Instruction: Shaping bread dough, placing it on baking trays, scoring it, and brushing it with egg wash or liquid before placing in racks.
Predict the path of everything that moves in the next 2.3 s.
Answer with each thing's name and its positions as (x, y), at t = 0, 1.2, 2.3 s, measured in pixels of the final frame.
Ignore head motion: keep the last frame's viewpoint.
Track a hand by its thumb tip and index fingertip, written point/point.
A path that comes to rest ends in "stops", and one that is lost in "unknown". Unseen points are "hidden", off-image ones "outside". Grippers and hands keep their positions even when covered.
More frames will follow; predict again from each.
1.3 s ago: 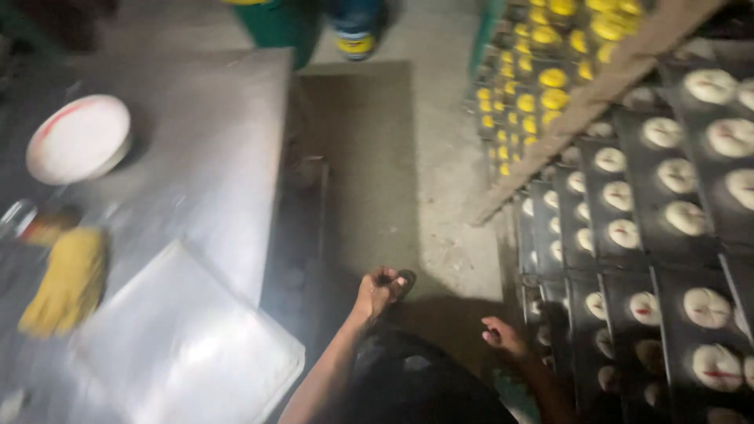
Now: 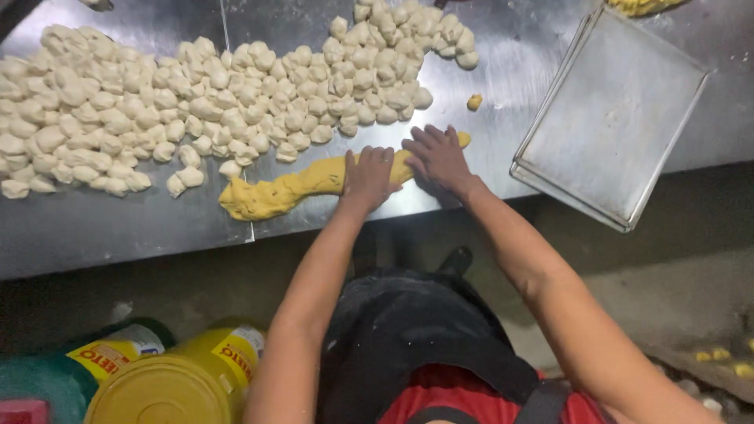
long yellow dough log: (330, 177) (370, 155) (379, 156)
left hand: (402, 186)/(391, 151) (468, 165)/(447, 133) (497, 148)/(473, 108)
right hand: (411, 159)/(408, 136) (465, 151)/(458, 115) (499, 123)/(495, 86)

